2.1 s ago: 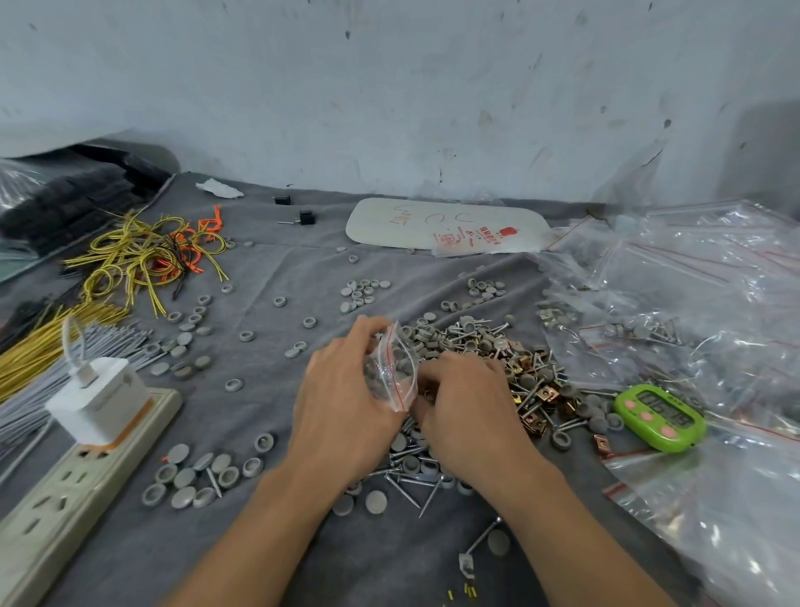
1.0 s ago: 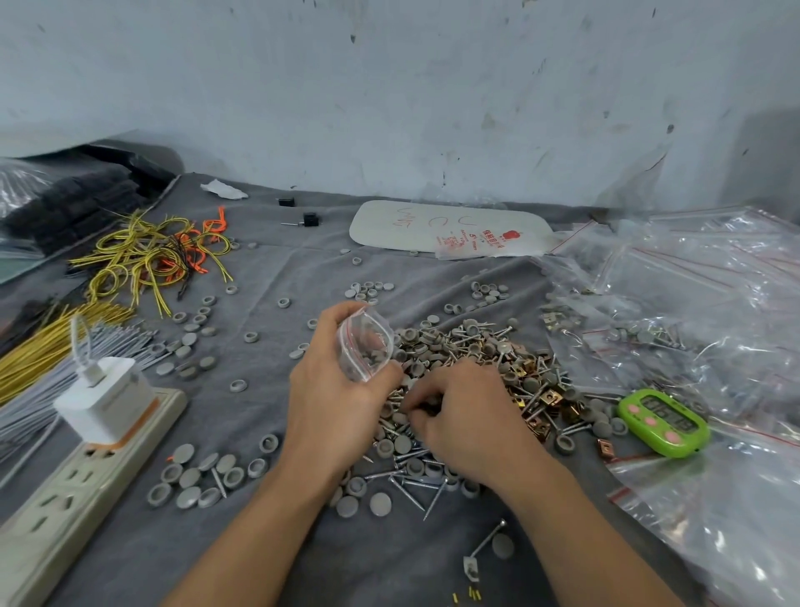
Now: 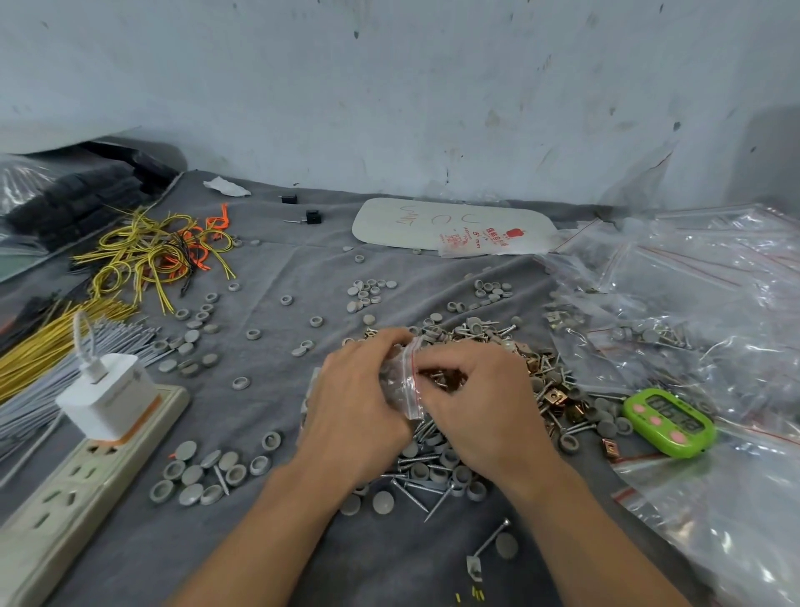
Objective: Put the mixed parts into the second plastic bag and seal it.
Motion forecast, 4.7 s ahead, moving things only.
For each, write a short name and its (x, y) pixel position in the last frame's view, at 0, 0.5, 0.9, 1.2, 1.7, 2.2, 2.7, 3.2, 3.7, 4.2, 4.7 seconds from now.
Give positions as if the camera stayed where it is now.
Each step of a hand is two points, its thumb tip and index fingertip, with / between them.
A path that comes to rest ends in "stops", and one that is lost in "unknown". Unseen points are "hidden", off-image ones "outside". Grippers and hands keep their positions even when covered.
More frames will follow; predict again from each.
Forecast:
small clear zip bag with red stripe: (401, 378) (381, 354) (385, 357) (388, 359) (401, 381) (406, 379) (417, 358) (416, 368) (420, 374) (419, 391) (422, 410)
left hand: (412, 400)/(413, 339) (410, 377)/(398, 327) (409, 379)/(400, 331) (417, 381)/(402, 329) (431, 396)/(424, 348) (437, 369)/(437, 325) (384, 320)/(392, 350) (376, 325)/(371, 331) (372, 333)/(372, 356) (413, 347)/(414, 355) (419, 354)/(421, 359)
right hand: (411, 375)/(394, 358) (420, 413)/(403, 402) (431, 410)/(422, 417) (440, 377)/(425, 369) (411, 380)/(397, 350) (406, 389)/(397, 333) (456, 349)/(458, 327) (444, 346)/(449, 336) (451, 345)/(456, 347) (427, 353)/(424, 357) (421, 369)/(418, 372)

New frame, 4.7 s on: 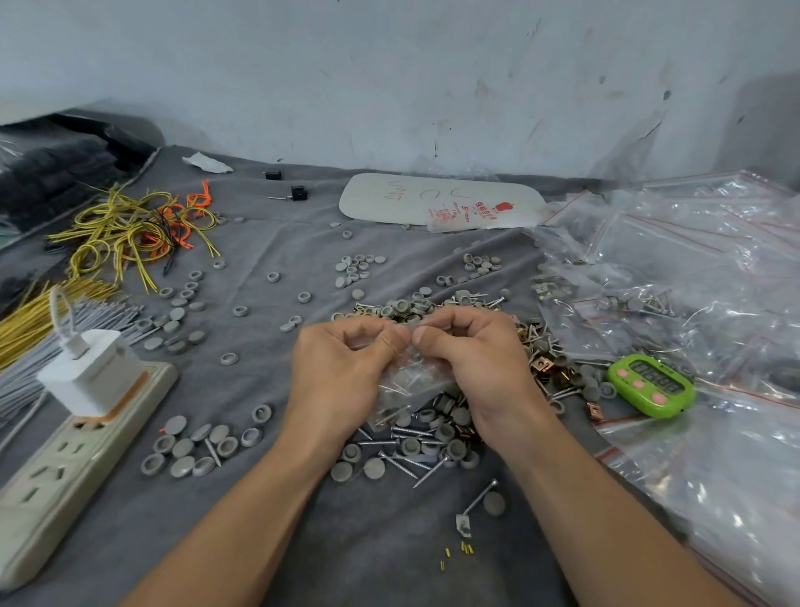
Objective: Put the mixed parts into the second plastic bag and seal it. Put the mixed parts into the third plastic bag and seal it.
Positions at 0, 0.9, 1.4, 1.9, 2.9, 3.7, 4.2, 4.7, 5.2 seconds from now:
small clear zip bag with red stripe: (410, 375) (402, 369) (404, 359) (514, 288) (776, 356) stops
small clear zip bag with red stripe: hidden hidden hidden hidden (747, 431) (677, 390) (499, 330) (419, 343) (452, 342)
stack of empty clear zip bags: (719, 478) (719, 478) (719, 478) (719, 478) (782, 579) outside (743, 489) stops
left hand: (408, 324)/(410, 329) (404, 330)/(410, 325) (373, 312)/(390, 325) (511, 341)/(520, 326) outside (627, 359)/(670, 355) (463, 311)/(473, 290) (376, 322)/(375, 309) (473, 390)/(464, 338)
right hand: (409, 339)/(407, 341) (405, 330)/(401, 331) (419, 324)/(418, 329) (517, 328)/(510, 319) outside/(744, 384) (729, 518)/(779, 412) (660, 374)/(629, 328) (442, 336)/(437, 336) (436, 335)/(440, 356)

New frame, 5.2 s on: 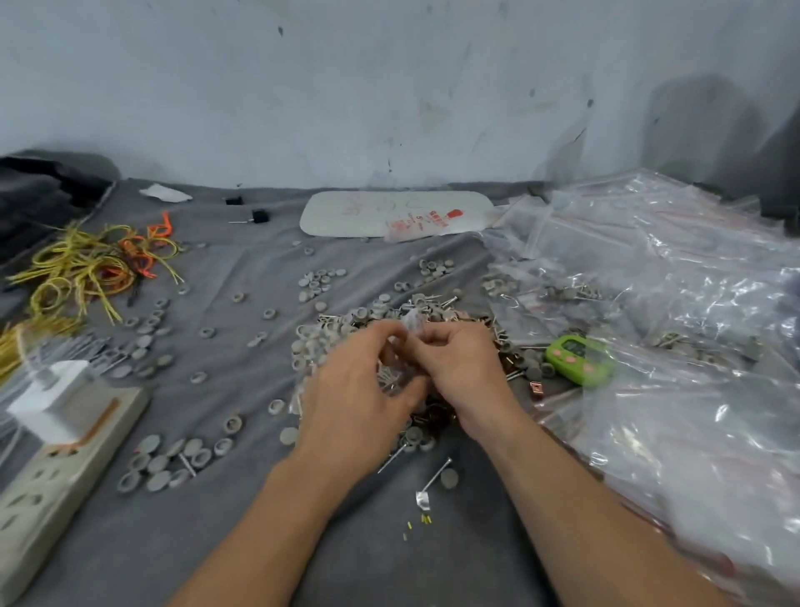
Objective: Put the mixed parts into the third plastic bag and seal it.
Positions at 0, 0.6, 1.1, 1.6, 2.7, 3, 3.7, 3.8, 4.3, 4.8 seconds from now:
small clear zip bag with red stripe: (402, 340) (355, 335) (361, 321) (351, 314) (301, 351) (279, 363) (336, 351) (337, 350) (348, 357) (349, 347)
left hand: (424, 380)/(410, 335) (351, 342)/(354, 319) (377, 353)/(380, 320) (379, 365)/(368, 299) (378, 396)/(370, 282) (369, 391)/(369, 311) (375, 381)/(333, 305) (369, 378)/(332, 306) (373, 383)/(361, 317) (379, 368)/(363, 305)
right hand: (388, 335)/(394, 354) (396, 348)/(415, 352) (405, 335)/(388, 310) (401, 322)/(401, 334) (391, 362)/(348, 325) (361, 390)/(342, 347) (393, 326)/(368, 319) (391, 327)/(380, 326) (383, 327)/(381, 331) (405, 300)/(404, 292)

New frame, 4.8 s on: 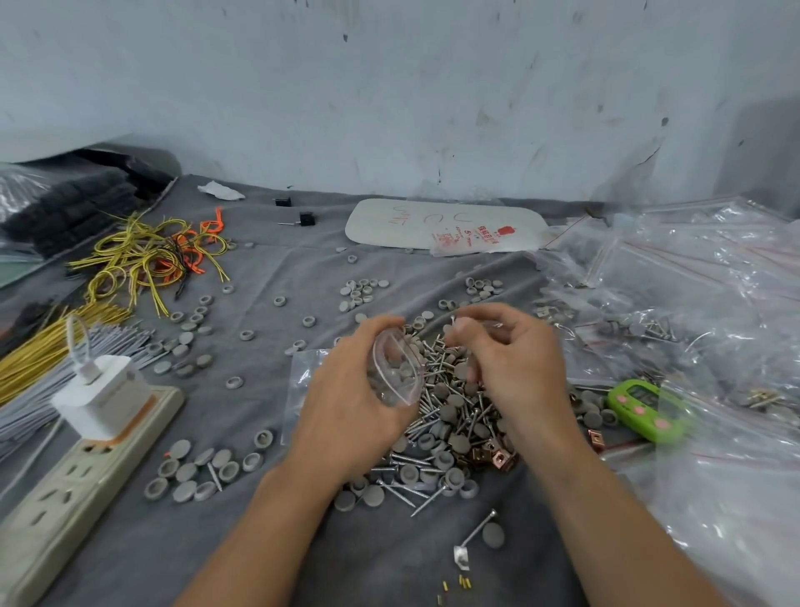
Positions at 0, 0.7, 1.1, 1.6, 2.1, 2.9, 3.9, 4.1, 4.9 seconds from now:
small clear zip bag with red stripe: (391, 369) (352, 328) (404, 369) (391, 363) (383, 361) (400, 375) (389, 365) (390, 370) (362, 346)
left hand: (422, 395)/(411, 325) (388, 350)/(343, 271) (428, 397)/(415, 334) (416, 387)/(410, 330) (392, 384)/(380, 331) (411, 389)/(414, 328) (402, 393)/(392, 316) (403, 389)/(403, 331) (365, 371)/(341, 298)
right hand: (456, 324)/(455, 315) (480, 334)/(474, 324) (455, 338)/(452, 325) (409, 356)/(388, 338) (447, 392)/(444, 384) (404, 363)/(391, 375) (431, 353)/(434, 354) (400, 381)/(393, 373) (420, 364)/(407, 346)

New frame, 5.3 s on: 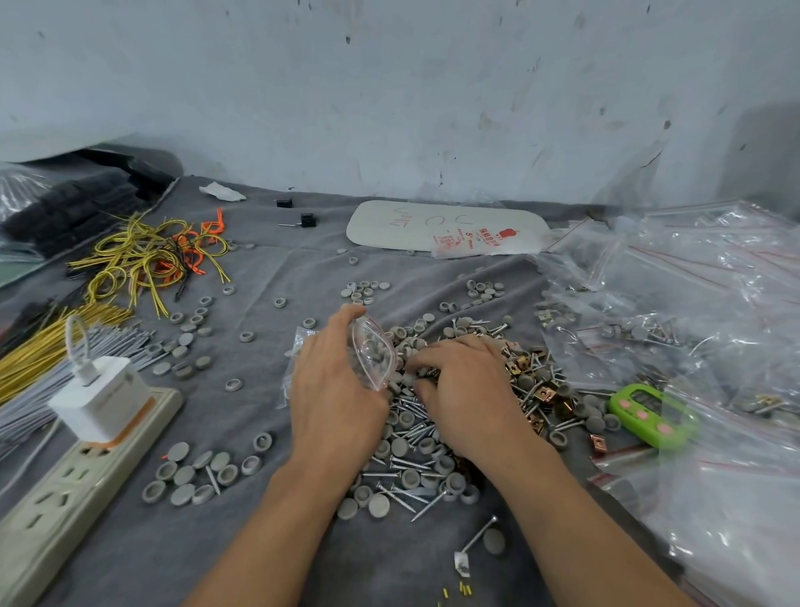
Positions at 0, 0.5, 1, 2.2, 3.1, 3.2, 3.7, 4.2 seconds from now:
small clear zip bag with red stripe: (371, 353) (373, 355) (387, 376) (390, 364) (360, 341) (361, 344) (387, 361) (391, 369)
left hand: (375, 387)/(363, 308) (365, 391)/(366, 309) (398, 384)/(413, 343) (407, 384)/(394, 329) (366, 358)/(344, 305) (365, 359)/(344, 306) (388, 387)/(383, 319) (398, 382)/(404, 317)
right hand: (410, 373)/(400, 362) (401, 380)/(396, 382) (386, 375)/(385, 397) (471, 356)/(460, 336) (422, 358)/(420, 362) (408, 391)/(418, 388) (434, 350)/(430, 359) (403, 364)/(381, 374)

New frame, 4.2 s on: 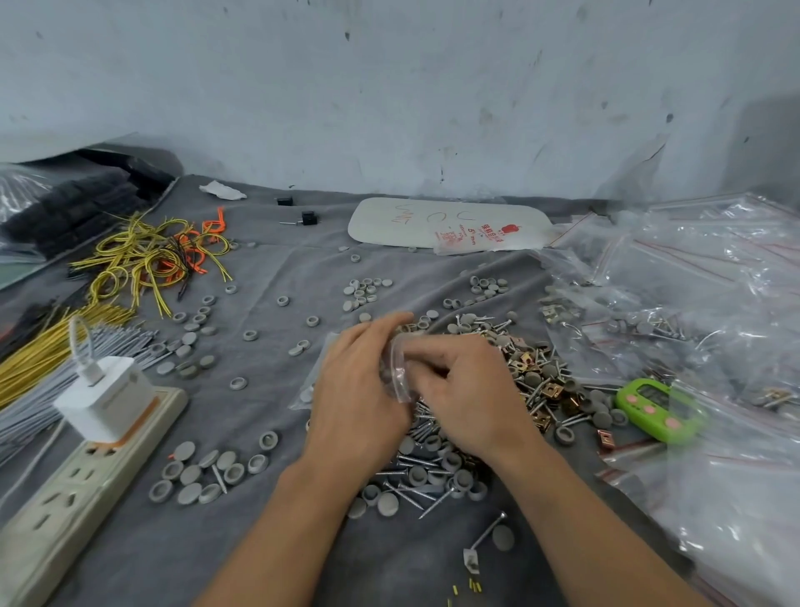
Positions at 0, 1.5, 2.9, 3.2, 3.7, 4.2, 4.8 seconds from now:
left hand: (403, 379)/(408, 314) (409, 377)/(393, 304) (409, 380)/(399, 310) (410, 374)/(398, 310) (415, 388)/(418, 325) (400, 384)/(399, 331) (401, 388)/(398, 315)
right hand: (408, 361)/(387, 372) (441, 346)/(436, 353) (441, 365)/(447, 379) (426, 379)/(428, 384) (401, 380)/(405, 399) (431, 349)/(428, 367) (411, 403)/(418, 398)

